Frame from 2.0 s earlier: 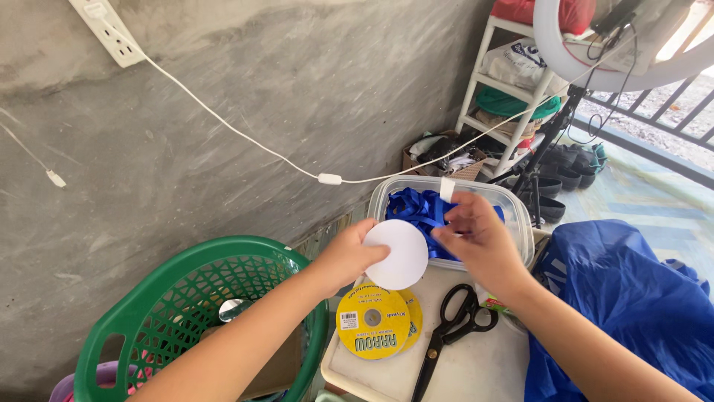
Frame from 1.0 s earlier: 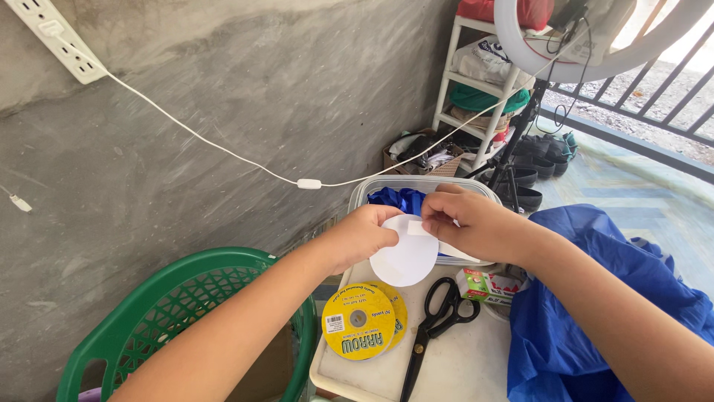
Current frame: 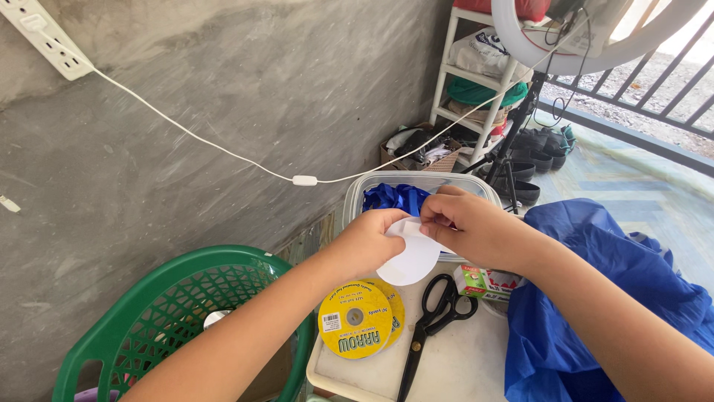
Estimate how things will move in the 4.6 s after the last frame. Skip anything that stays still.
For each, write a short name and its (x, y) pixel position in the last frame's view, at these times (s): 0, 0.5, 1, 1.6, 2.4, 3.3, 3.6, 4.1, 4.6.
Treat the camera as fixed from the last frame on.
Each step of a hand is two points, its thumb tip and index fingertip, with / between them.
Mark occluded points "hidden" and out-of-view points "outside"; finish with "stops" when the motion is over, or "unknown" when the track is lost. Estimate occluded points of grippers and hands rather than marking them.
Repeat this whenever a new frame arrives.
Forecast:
white paper circle: (407, 251) (414, 248) (417, 250) (418, 250) (423, 248) (421, 226) (425, 226) (401, 248) (415, 231)
left hand: (403, 247)/(420, 228) (407, 245)/(426, 226) (409, 246)/(428, 225) (412, 245)/(430, 226) (418, 243)/(435, 224) (406, 223)/(424, 203) (412, 222)/(415, 213) (391, 227)/(389, 227) (404, 229)/(405, 224)
right hand: (423, 230)/(429, 227) (429, 230)/(434, 227) (433, 230)/(436, 224) (432, 229)/(436, 223) (434, 225)/(448, 224) (432, 204)/(431, 198) (432, 197)/(432, 201) (399, 223)/(400, 226) (420, 204)/(417, 207)

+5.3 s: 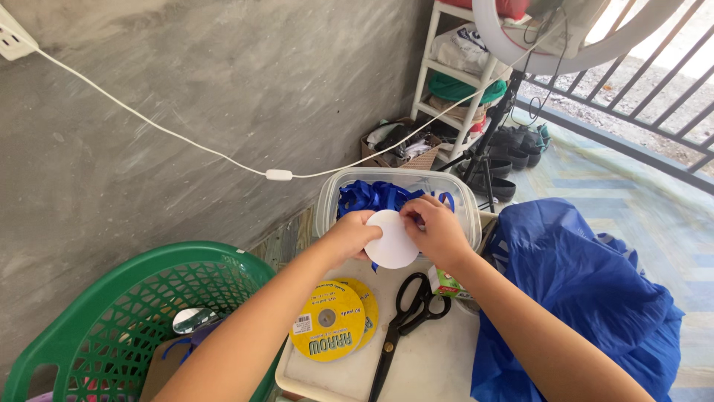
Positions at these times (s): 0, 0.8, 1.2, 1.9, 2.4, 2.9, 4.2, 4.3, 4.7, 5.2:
white paper circle: (392, 239) (392, 240) (390, 241) (390, 242) (391, 241) (389, 240) (393, 242) (394, 241) (387, 243) (333, 310)
left hand: (380, 232)/(389, 227) (382, 235)/(393, 224) (381, 236)/(393, 225) (382, 236)/(392, 227) (381, 235)/(393, 223) (382, 233)/(393, 225) (383, 240)/(391, 225) (383, 239)/(390, 227) (380, 242)/(379, 207) (321, 308)/(334, 284)
right hand: (407, 219)/(405, 213) (390, 224)/(392, 216) (389, 225)/(389, 216) (389, 226)/(391, 217) (389, 223)/(388, 217) (388, 227)/(387, 219) (393, 222)/(394, 214) (407, 216)/(407, 212) (448, 211)/(451, 205) (410, 205)/(414, 205)

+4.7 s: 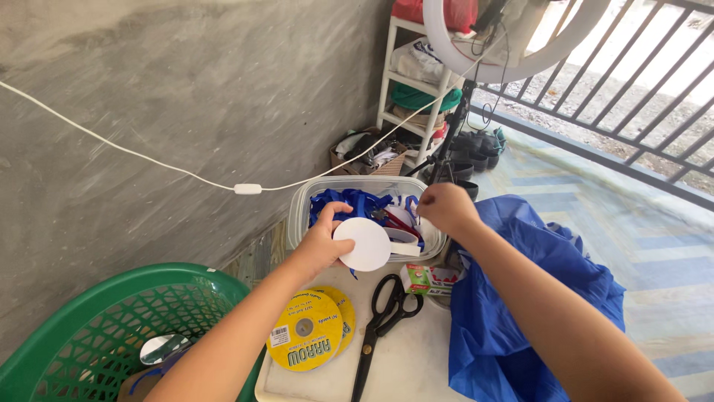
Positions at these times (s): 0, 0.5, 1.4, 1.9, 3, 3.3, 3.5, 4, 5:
white paper circle: (361, 245) (313, 315) (320, 330) stops
short strip of white tape: hidden hidden hidden hidden hidden hidden hidden (537, 234) (529, 220)
roll of white tape: (402, 241) (402, 241) (402, 241) (403, 244) (396, 218) (405, 204) (473, 208) (513, 241) (501, 237)
small red thread snips: (403, 226) (403, 226) (403, 226) hidden (415, 196) (472, 187) (516, 185) (609, 214) (545, 239)
left hand: (354, 244)/(352, 210) (299, 315)/(312, 290) (389, 247)/(386, 232) (395, 253)/(394, 240) (390, 226)/(394, 219) (403, 214)/(406, 206) (471, 221)/(471, 214) (522, 245)/(526, 242) (515, 232)/(510, 244)
right hand: (419, 210)/(422, 204) (382, 206)/(385, 206) (439, 200)/(434, 199) (393, 219)/(395, 213) (418, 206)/(416, 196) (443, 199)/(447, 205) (483, 204)/(481, 194) (558, 229)/(565, 231) (535, 238)/(518, 244)

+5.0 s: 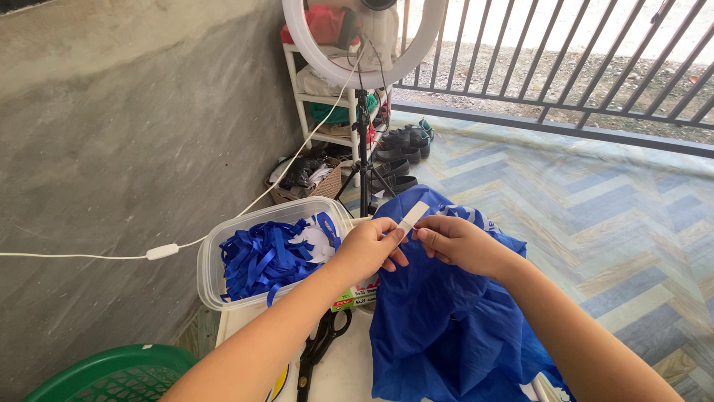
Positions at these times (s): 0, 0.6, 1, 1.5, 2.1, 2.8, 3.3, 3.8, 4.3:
white paper circle: (247, 380) (247, 380) (247, 380) (247, 380) (247, 380) (247, 380) (244, 361) (215, 323) (217, 296)
short strip of white tape: (414, 216) (408, 215) (398, 211) (380, 234) (280, 196) (198, 231) (195, 247) (218, 264) (205, 277)
roll of white tape: (392, 238) (383, 236) (331, 221) (316, 237) (297, 257) stops
small red thread snips: (417, 233) (421, 225) (415, 219) (393, 242) (309, 246) hidden hidden hidden (265, 273)
left hand: (403, 230)/(405, 242) (387, 239)/(389, 245) (330, 236)/(339, 198) (376, 231)/(377, 242) (238, 191)/(280, 199) (201, 266)/(199, 233) (242, 393)/(223, 324) (195, 343)/(196, 319) (192, 310)/(206, 275)
right hand: (419, 232)/(411, 240) (420, 231)/(417, 230) (409, 227)/(410, 220) (390, 253)/(396, 244) (322, 252)/(311, 236) (212, 223)/(220, 223) (216, 262)/(216, 248) (227, 273)/(229, 266) (215, 270)/(214, 270)

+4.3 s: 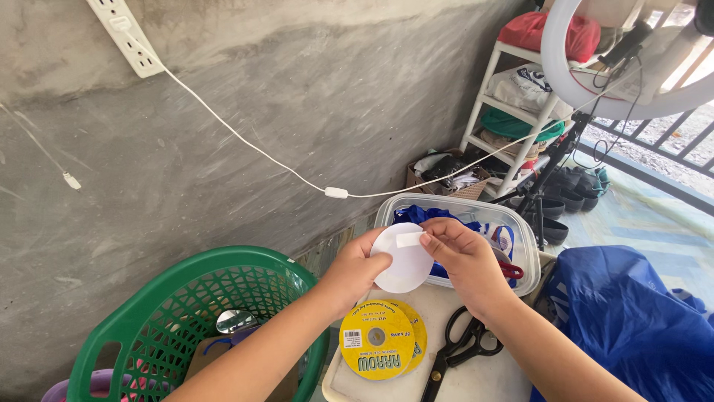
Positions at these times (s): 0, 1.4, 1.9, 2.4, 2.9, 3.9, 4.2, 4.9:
white paper circle: (402, 258) (406, 249) (408, 247) (417, 235) (423, 241) (478, 268) (481, 263) (478, 269)
left hand: (389, 262)/(405, 236) (396, 255)/(411, 221) (398, 255)/(415, 220) (409, 241)/(425, 208) (411, 238)/(428, 209) (470, 250)/(471, 244) (471, 245)/(470, 241) (468, 260)/(472, 254)
right hand: (425, 237)/(417, 236) (424, 227)/(418, 227) (425, 225)/(421, 225) (429, 212)/(433, 219) (432, 214)/(438, 211) (487, 241)/(485, 243) (489, 238)/(483, 241) (482, 250)/(483, 246)

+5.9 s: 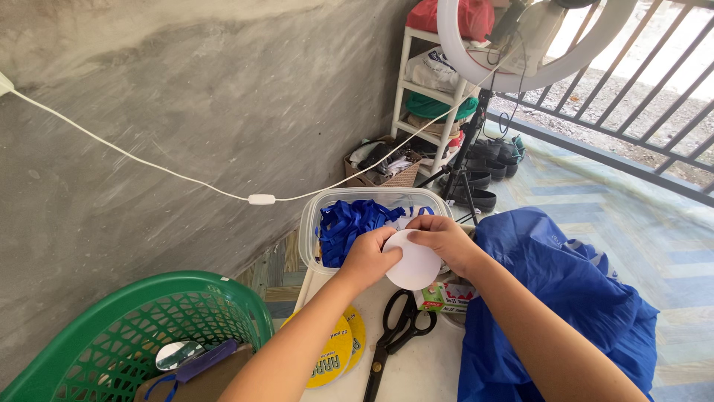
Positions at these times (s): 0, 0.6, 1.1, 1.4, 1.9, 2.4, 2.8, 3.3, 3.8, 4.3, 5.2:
white paper circle: (412, 259) (410, 257) (407, 253) (410, 252) (408, 248) (408, 247) (407, 247) (405, 247) (408, 247) (373, 222) (348, 259)
short strip of white tape: hidden hidden hidden hidden hidden hidden hidden hidden (440, 222) (455, 217) hidden
left hand: (399, 252)/(404, 245) (398, 249)/(403, 241) (397, 245)/(402, 238) (398, 245)/(407, 238) (397, 241)/(406, 233) (398, 242)/(405, 234) (398, 243)/(405, 235) (396, 243)/(406, 236) (399, 241)/(401, 231) (361, 219)/(352, 192) (331, 258)/(330, 244)
right hand: (410, 235)/(407, 237) (409, 236)/(406, 235) (423, 226)/(420, 216) (409, 236)/(409, 230) (403, 233)/(405, 228) (404, 232)/(406, 228) (406, 233)/(406, 228) (402, 235)/(402, 232) (445, 213)/(445, 211) (463, 214)/(459, 214) (374, 247)/(370, 216)

